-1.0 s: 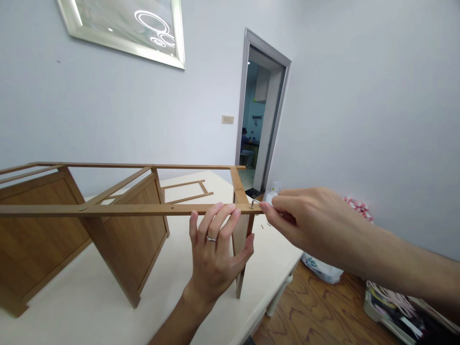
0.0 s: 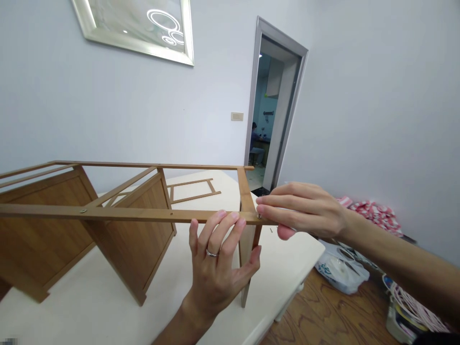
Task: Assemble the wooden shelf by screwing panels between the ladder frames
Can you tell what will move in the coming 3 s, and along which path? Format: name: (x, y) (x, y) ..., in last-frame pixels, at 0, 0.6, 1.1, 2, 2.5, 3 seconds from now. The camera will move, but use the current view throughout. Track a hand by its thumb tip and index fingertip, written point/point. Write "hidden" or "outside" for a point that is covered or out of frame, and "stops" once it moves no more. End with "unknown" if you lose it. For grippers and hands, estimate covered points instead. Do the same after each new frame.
right hand: (279, 235)/(260, 213) (271, 226)/(258, 217) (279, 209)/(259, 204) (271, 274)/(262, 272) (264, 262)/(257, 250) (254, 265)/(255, 241)

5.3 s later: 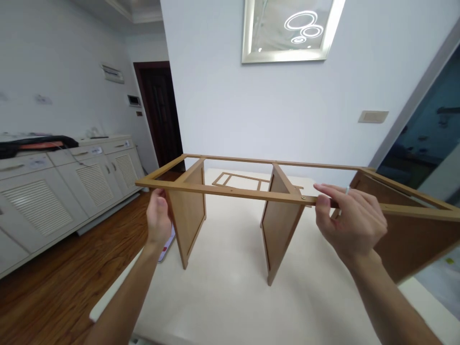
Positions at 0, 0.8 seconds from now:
left hand: (159, 195)/(170, 185) (195, 212)/(211, 203)
right hand: (323, 197)/(316, 190) (349, 169)/(331, 177)

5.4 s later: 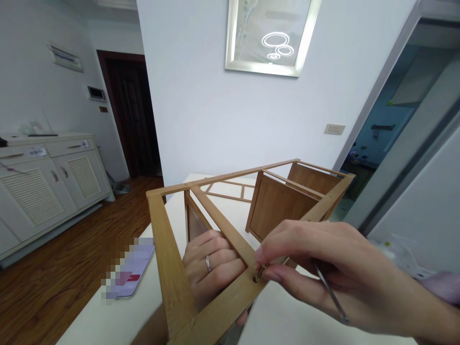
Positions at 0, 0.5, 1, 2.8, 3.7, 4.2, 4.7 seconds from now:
wooden shelf frame with panels: hidden (274, 229) (280, 238) (279, 236) (287, 242) (289, 252) (310, 268)
metal hex key: (331, 292) (335, 292) (335, 311) (340, 329) (354, 344) outside outside
right hand: (266, 272)/(258, 269) (271, 271)/(267, 271) (274, 295)/(266, 301) (284, 301)/(272, 313) (294, 312)/(271, 310) (294, 324)/(268, 306) (291, 325)/(265, 304)

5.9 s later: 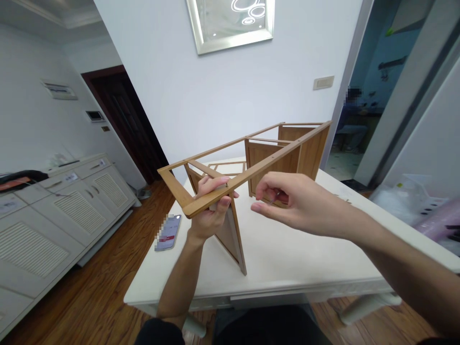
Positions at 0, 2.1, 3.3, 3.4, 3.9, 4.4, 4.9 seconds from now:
wooden shelf frame with panels: (255, 171) (243, 161) (249, 164) (249, 164) (253, 165) stops
metal hex key: hidden (226, 176) (225, 180) (225, 180) (222, 181) (217, 183) (197, 177)
left hand: (230, 198)/(226, 180) (228, 182)/(232, 184) (175, 246)/(169, 232) (194, 195)/(193, 189) (232, 181)/(227, 181) (231, 176)/(231, 186) (226, 182)/(226, 187)
right hand: (252, 205)/(262, 203) (228, 174)/(220, 178) (228, 171)/(228, 182) (229, 170)/(225, 179) (225, 174)/(239, 182) (239, 188)/(221, 191) (209, 173)/(216, 180)

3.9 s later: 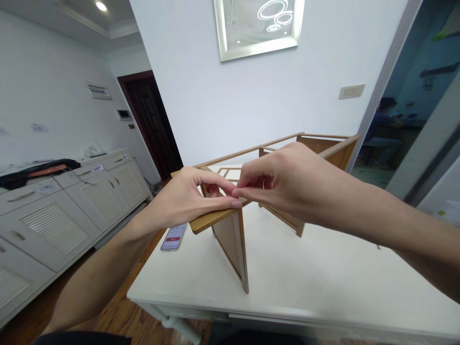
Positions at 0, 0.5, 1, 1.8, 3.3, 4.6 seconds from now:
wooden shelf frame with panels: (267, 184) (273, 185) (269, 185) (270, 182) (268, 194) (268, 184)
metal hex key: (232, 199) (227, 202) (207, 191) (237, 191) (220, 190) (260, 204)
left hand: (243, 198)/(237, 196) (243, 194)/(241, 203) (236, 199)/(236, 203) (237, 208)/(232, 205) (215, 187)/(217, 190) (235, 205)/(232, 205)
right hand: (237, 191)/(251, 202) (251, 211)/(231, 211) (220, 188)/(227, 197) (243, 183)/(245, 193) (223, 191)/(218, 186) (231, 198)/(248, 204)

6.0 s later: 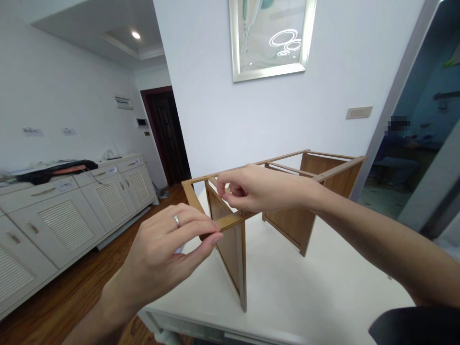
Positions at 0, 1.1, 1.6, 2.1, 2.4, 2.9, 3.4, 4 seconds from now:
metal hex key: hidden (250, 222) (224, 223) (217, 199) (238, 205) (237, 201) (241, 209) hidden
left hand: (212, 231)/(216, 234) (211, 230)/(220, 226) stops
right hand: (233, 199)/(226, 202) (253, 218)/(237, 223) (226, 219)/(232, 219) (233, 202)/(213, 211) (225, 197)/(239, 206) (235, 205)/(235, 206) (237, 207)/(256, 204) (245, 207)/(243, 205)

